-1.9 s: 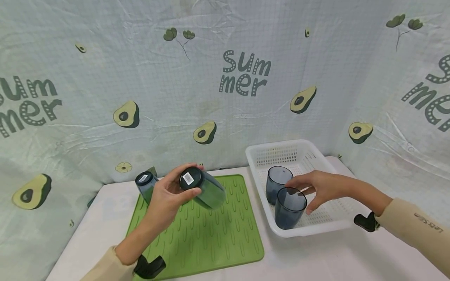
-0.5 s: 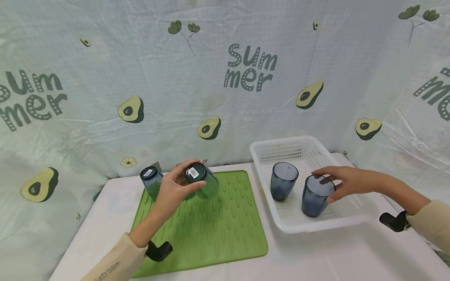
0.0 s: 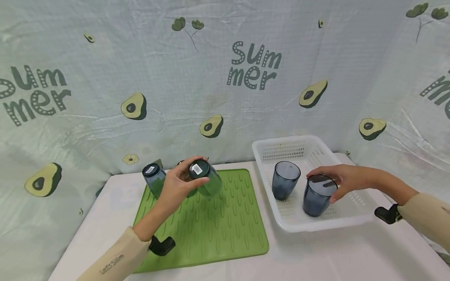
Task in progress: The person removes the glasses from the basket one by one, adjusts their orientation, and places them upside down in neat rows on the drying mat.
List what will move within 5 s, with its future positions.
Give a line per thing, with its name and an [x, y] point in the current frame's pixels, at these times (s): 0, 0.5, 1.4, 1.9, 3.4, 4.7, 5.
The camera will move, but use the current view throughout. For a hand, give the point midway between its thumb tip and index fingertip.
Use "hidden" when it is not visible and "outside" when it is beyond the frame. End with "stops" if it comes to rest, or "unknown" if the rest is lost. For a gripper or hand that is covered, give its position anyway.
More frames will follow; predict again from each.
left hand: [202, 169] [208, 170] [209, 165] [210, 163] stops

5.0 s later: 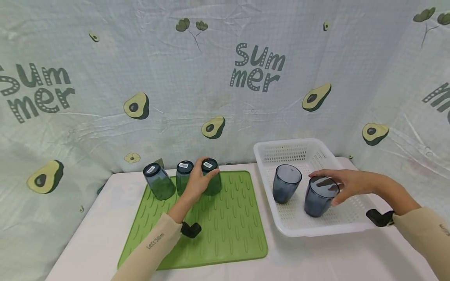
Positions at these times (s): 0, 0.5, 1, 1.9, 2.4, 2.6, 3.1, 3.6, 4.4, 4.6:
blue translucent glass: [321, 196] [321, 194] [323, 190] [326, 190] [326, 190] [325, 189] [323, 188] [318, 186] [312, 184] [311, 183]
left hand: [211, 162] [211, 163] [211, 164] [212, 164] [211, 161] [211, 160] [218, 161] [219, 164] [227, 169] [228, 170]
right hand: [317, 189] [316, 189] [318, 183] [318, 186] [318, 186] [318, 185] [316, 184] [312, 182] [308, 180] [307, 180]

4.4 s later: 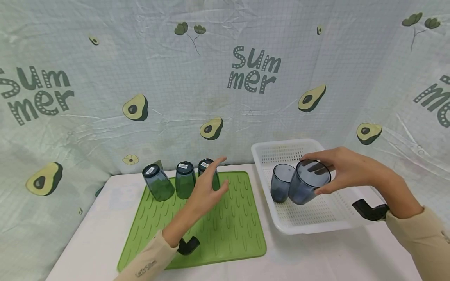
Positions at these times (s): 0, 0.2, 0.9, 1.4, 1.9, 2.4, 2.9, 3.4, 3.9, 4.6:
blue translucent glass: [309, 182] [307, 181] [298, 179] [293, 178] [283, 174] [276, 173] [272, 175] [264, 180] [265, 181] [266, 185]
left hand: [225, 168] [227, 170] [235, 175] [244, 180] [253, 186] [252, 188] [248, 189] [240, 189] [240, 188] [237, 185]
right hand: [304, 178] [303, 178] [297, 176] [294, 174] [287, 171] [283, 169] [280, 171] [277, 176] [275, 180] [274, 186]

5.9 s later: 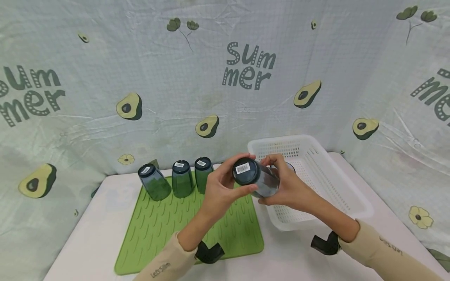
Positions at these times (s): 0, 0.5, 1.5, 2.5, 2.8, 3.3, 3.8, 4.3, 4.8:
blue translucent glass: [257, 177] [247, 175] [236, 174] [228, 175] [226, 175] [223, 174] stops
left hand: [249, 170] [241, 168] [231, 167] [224, 169] [222, 168] [220, 167] stops
right hand: [258, 183] [258, 178] [277, 171] stops

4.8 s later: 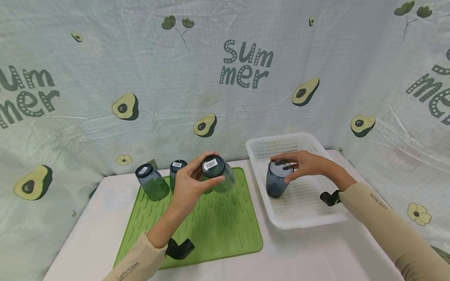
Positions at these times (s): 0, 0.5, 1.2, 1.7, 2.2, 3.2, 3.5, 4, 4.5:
left hand: [216, 165] [215, 165] [216, 165] [217, 163] [217, 163] [222, 164] [224, 165] stops

